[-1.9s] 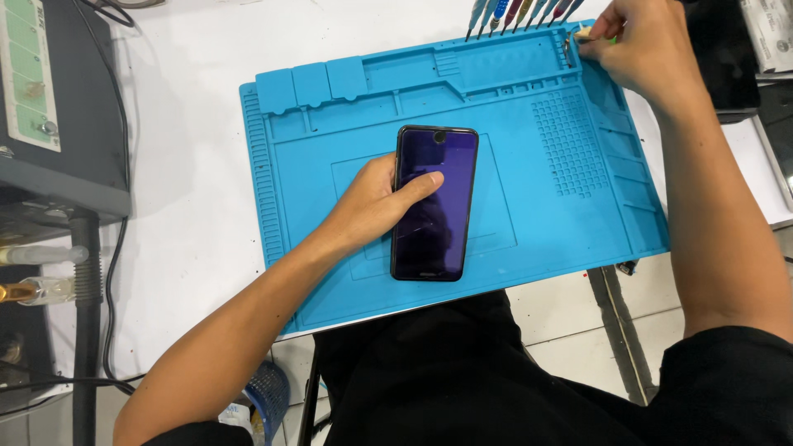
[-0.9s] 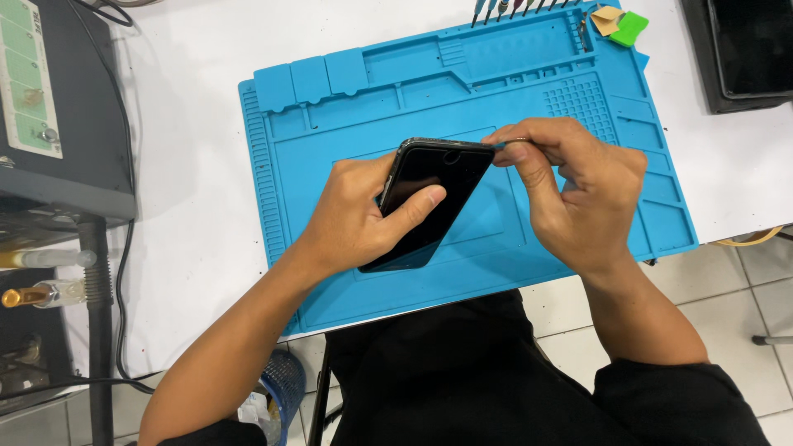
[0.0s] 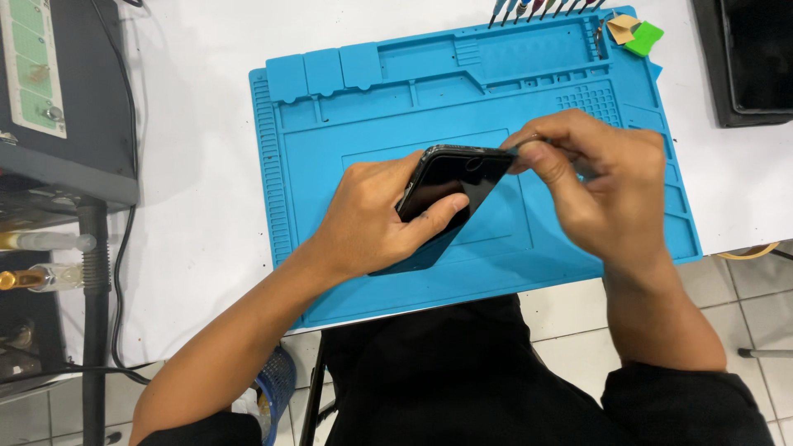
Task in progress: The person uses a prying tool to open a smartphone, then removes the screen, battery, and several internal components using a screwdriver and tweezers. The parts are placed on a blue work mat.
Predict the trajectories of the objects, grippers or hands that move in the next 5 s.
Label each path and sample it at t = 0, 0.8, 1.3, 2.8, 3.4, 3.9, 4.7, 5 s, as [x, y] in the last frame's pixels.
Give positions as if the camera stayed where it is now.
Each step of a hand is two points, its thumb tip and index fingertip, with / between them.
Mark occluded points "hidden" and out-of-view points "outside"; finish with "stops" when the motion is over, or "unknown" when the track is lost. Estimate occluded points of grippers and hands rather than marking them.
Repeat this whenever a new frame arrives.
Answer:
black smartphone body: [436, 208] [423, 206] [425, 210] [424, 212] [426, 211] [423, 210] [422, 218] [421, 209]
thin metal prying pick: [517, 150] [476, 130] [470, 136] [460, 161] [458, 183] [473, 177] [500, 166] [481, 165]
left hand: [459, 200]/[458, 169] [456, 182]/[436, 153] [447, 168]/[430, 156] [451, 184]/[429, 159] [438, 189]/[426, 159] [435, 187]/[426, 152] [450, 173]/[428, 154] [464, 176]/[435, 91]
right hand: [522, 140]/[515, 142] [459, 139]/[463, 153] [454, 143]/[462, 155] [459, 166]/[462, 178] [466, 193]/[464, 198] [442, 221]/[496, 237] [502, 163]/[497, 174] [473, 176]/[471, 186]

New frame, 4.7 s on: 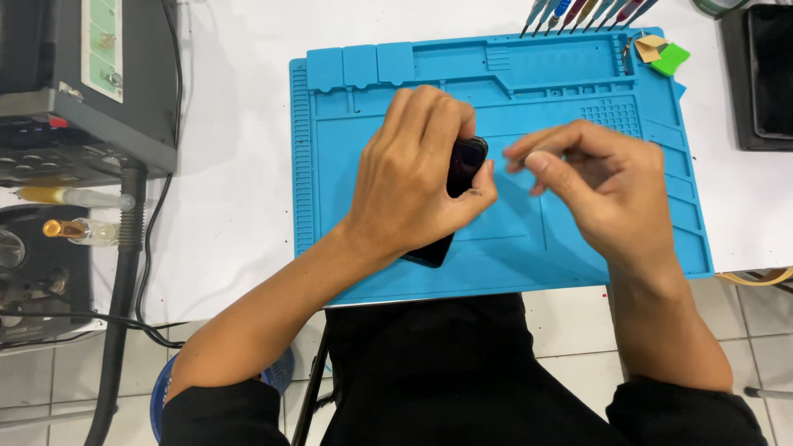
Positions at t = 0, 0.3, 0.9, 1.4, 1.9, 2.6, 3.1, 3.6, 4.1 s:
black smartphone body: [449, 198] [447, 191] [474, 201] [463, 214] [445, 217] [446, 226] [444, 226] [451, 218] [455, 214]
smartphone screen panel: [455, 190] [452, 189] [479, 201] [469, 217] [460, 223] [461, 230] [456, 231] [454, 222] [458, 218]
thin metal prying pick: [525, 157] [509, 153] [557, 157] [541, 184] [538, 190] [525, 201] [513, 196] [515, 189] [504, 179]
left hand: [479, 159]/[460, 138] [490, 165]/[474, 78] [453, 226]/[462, 139] [435, 231]/[477, 162] [442, 205]/[486, 177] [463, 216]/[496, 191] [477, 208]/[481, 191] [413, 207]/[442, 180] [430, 233]/[447, 179]
right hand: [528, 154]/[522, 165] [501, 162]/[497, 172] [551, 153]/[550, 166] [541, 179]/[544, 194] [527, 192]/[532, 195] [514, 213]/[508, 211] [503, 211]/[493, 202] [505, 206]/[496, 197] [487, 194]/[494, 193]

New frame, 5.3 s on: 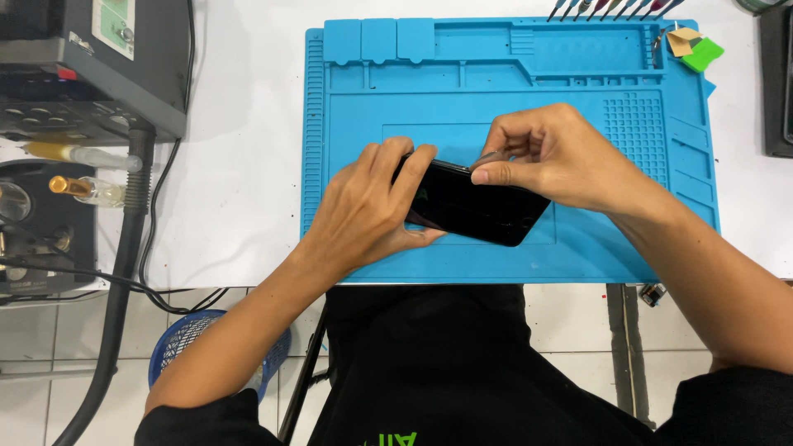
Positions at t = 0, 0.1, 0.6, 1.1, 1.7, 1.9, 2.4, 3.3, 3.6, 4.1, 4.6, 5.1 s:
thin metal prying pick: [487, 161] [483, 159] [443, 155] [441, 150] [579, 133] [645, 95] [697, 123] [689, 129] stops
left hand: [459, 210]/[425, 152] [453, 214]/[426, 156] [451, 227]/[433, 153] [451, 226]/[436, 162] [456, 236]/[438, 164] [462, 233]/[444, 161] [465, 234]/[442, 162] [465, 246]/[444, 171] [453, 251]/[439, 173] [435, 254]/[439, 166] [440, 254]/[447, 161] [443, 216]/[445, 153]
right hand: [472, 177]/[481, 178] [468, 177]/[475, 177] [431, 178]/[460, 181] [426, 171]/[471, 168] [592, 136]/[569, 144] [650, 97]/[648, 98] [706, 112]/[685, 112] [494, 249]/[480, 162] [492, 249]/[476, 167] [499, 253]/[482, 166] [501, 251]/[481, 166] [511, 215]/[491, 160]

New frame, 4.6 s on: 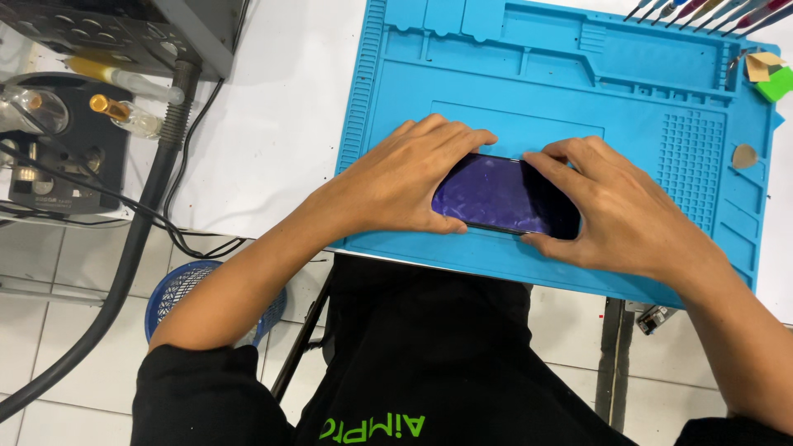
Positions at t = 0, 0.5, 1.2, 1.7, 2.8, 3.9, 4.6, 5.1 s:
smartphone screen panel: [498, 192] [518, 177] [528, 132] [530, 125] stops
left hand: [467, 237]/[493, 143] [483, 198]/[494, 135] [500, 104]/[437, 122] [490, 123]/[466, 134] [477, 73]/[478, 127] [476, 75]/[475, 129] stops
right hand: [528, 246]/[525, 156] [550, 210]/[537, 151] [608, 114]/[574, 122] [638, 100]/[649, 70] [534, 190]/[521, 184] [527, 182]/[518, 180] [527, 182]/[532, 175] [553, 184]/[543, 185]

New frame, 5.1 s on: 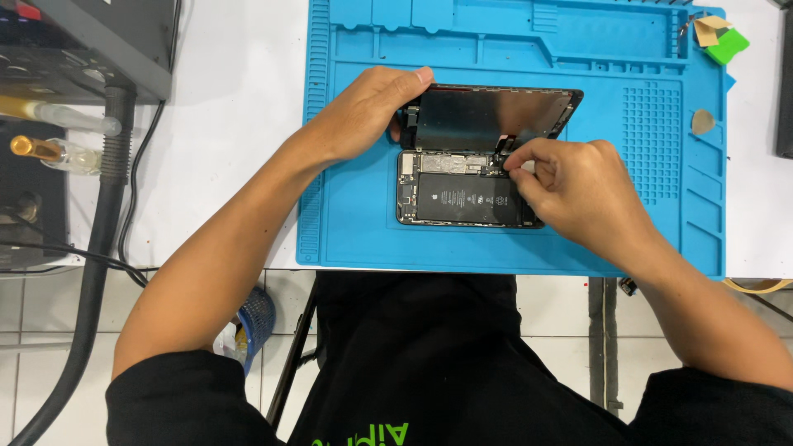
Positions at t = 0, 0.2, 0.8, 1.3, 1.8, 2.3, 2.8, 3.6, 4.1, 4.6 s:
smartphone screen panel: [488, 118] [489, 117] [490, 116] [489, 116] [489, 116] [488, 116] [489, 114] [416, 74] [349, 62] [352, 68]
left hand: [430, 73]/[432, 125] [430, 72]/[436, 127] [429, 73]/[443, 125] [430, 73]/[442, 125] [428, 73]/[447, 121] [429, 74]/[450, 119] [429, 71]/[447, 121] [380, 18]/outside [328, 8]/outside [344, 11]/[326, 17]
right hand: [522, 173]/[513, 174] [517, 184]/[498, 171] [542, 191]/[504, 163] [548, 190]/[511, 162] [545, 192]/[505, 163] [551, 189]/[505, 162] [585, 119]/[611, 48] [468, 181]/[454, 159] [510, 195]/[494, 178] [550, 208]/[540, 181]

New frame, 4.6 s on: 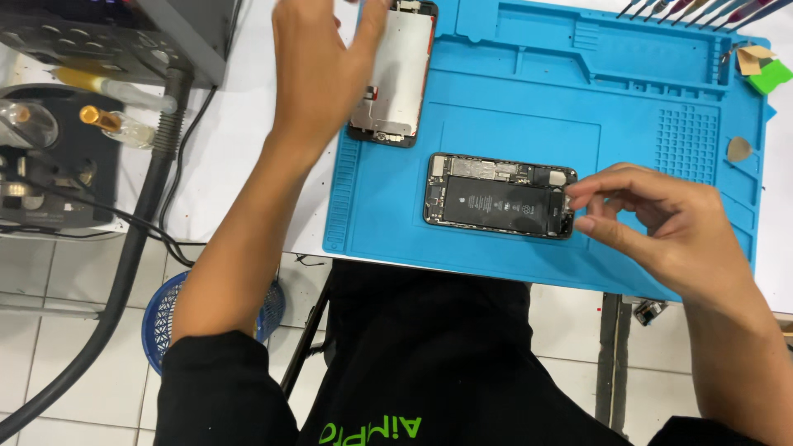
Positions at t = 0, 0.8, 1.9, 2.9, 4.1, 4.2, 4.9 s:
black smartphone body: [499, 196] [506, 196] [540, 203] [556, 210] [542, 201] stops
thin metal prying pick: [739, 150] [739, 150] [739, 150] [735, 150] [595, 187] stops
left hand: [400, 17]/[383, 22] [467, 237]/[479, 152] [501, 253]/[509, 157] [551, 215]/[549, 190] [542, 217]/[527, 184] [540, 218]/[526, 186] [551, 219]/[533, 191]
right hand: [577, 221]/[568, 194] [563, 257]/[581, 153] [614, 198]/[617, 142] [754, 153]/[756, 185] [604, 186]/[607, 211] [600, 188]/[604, 211] [597, 189]/[585, 208]

